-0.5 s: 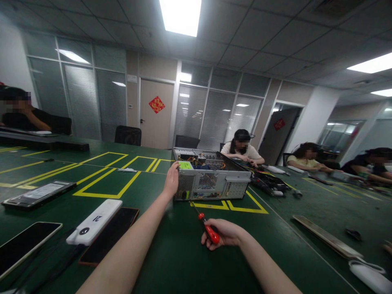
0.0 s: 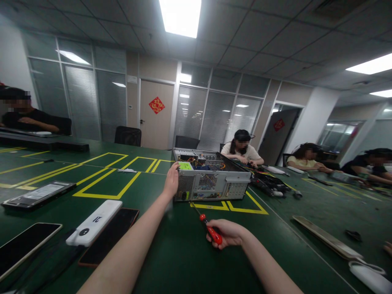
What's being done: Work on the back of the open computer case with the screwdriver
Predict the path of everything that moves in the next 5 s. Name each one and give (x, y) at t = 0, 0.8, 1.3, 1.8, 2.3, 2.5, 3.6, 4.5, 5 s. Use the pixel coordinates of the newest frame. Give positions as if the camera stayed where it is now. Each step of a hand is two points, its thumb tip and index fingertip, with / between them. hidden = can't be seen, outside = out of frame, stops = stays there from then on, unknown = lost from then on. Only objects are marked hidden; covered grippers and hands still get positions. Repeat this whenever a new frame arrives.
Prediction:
right hand: (205, 222)/(206, 234) (208, 221)/(205, 229) (208, 220)/(205, 228) (210, 236)/(203, 229) (207, 229)/(206, 226) (212, 234)/(204, 229) (210, 233)/(203, 227) (208, 230)/(204, 229) (211, 225)/(206, 227)

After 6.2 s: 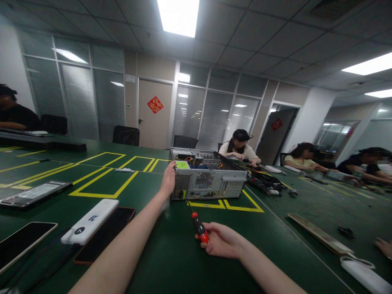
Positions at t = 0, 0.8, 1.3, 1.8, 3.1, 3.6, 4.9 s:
red and black screwdriver: (198, 223) (200, 221) (194, 222) (195, 222) (199, 219) (202, 220) (189, 203)
right hand: (203, 225)/(199, 228) (202, 220)/(198, 228) (201, 232)/(196, 229) (201, 231)/(197, 229) (202, 225)/(201, 224) (206, 226)/(206, 225) (190, 209)/(189, 211)

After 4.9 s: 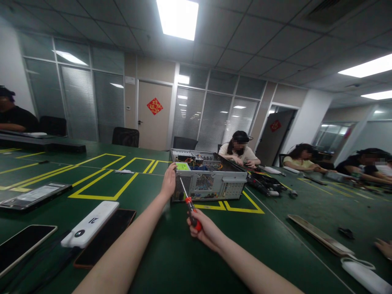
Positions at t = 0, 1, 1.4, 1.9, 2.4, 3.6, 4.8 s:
red and black screwdriver: (190, 205) (190, 206) (190, 205) (190, 205) (183, 203) (183, 198) (188, 201)
right hand: (191, 210)/(189, 213) (191, 212)/(189, 213) (192, 211)/(191, 213) (192, 211)/(191, 213) (189, 216)/(182, 212) (179, 199)/(180, 205) (191, 210)/(184, 208)

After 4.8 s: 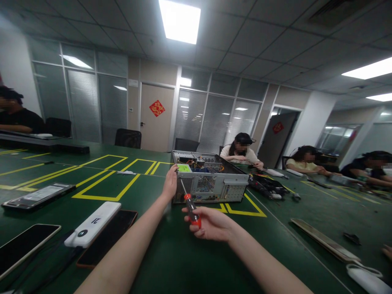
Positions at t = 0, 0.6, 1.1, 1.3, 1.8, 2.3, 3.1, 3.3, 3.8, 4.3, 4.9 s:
red and black screwdriver: (189, 203) (190, 200) (185, 202) (185, 200) (197, 220) (193, 227) (194, 228) (194, 227) (194, 227) (196, 227) (201, 225)
right hand: (192, 212)/(185, 210) (192, 211)/(190, 211) (189, 210)/(185, 206) (191, 207)/(185, 204) (193, 226)/(192, 223) (195, 233)/(190, 234) (197, 231)/(191, 233) (198, 232)/(192, 234) (197, 231)/(192, 232) (196, 229)/(194, 233) (203, 223)/(200, 228)

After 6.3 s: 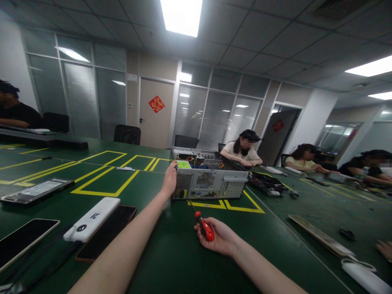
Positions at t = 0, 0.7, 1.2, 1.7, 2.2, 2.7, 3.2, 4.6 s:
red and black screwdriver: (200, 220) (199, 220) (201, 219) (200, 220) (200, 220) (202, 219) (201, 220) (192, 200)
right hand: (203, 220)/(196, 223) (202, 219)/(197, 223) (203, 219)/(199, 223) (202, 219)/(198, 222) (204, 218)/(196, 222) (204, 216)/(201, 221) (203, 218)/(199, 223) (193, 198)/(192, 202)

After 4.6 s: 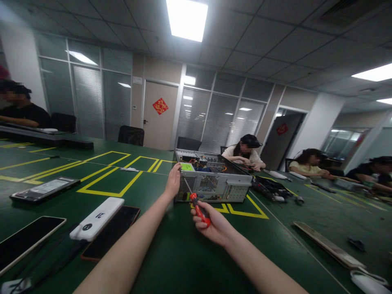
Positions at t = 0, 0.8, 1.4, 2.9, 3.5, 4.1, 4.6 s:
red and black screwdriver: (195, 203) (190, 200) (189, 200) (187, 201) (191, 198) stops
right hand: (197, 201)/(196, 205) (190, 195)/(185, 198) (190, 195)/(185, 201) (188, 199)/(185, 203) (194, 194)/(190, 196) (194, 193)/(190, 196) (193, 195)/(185, 195)

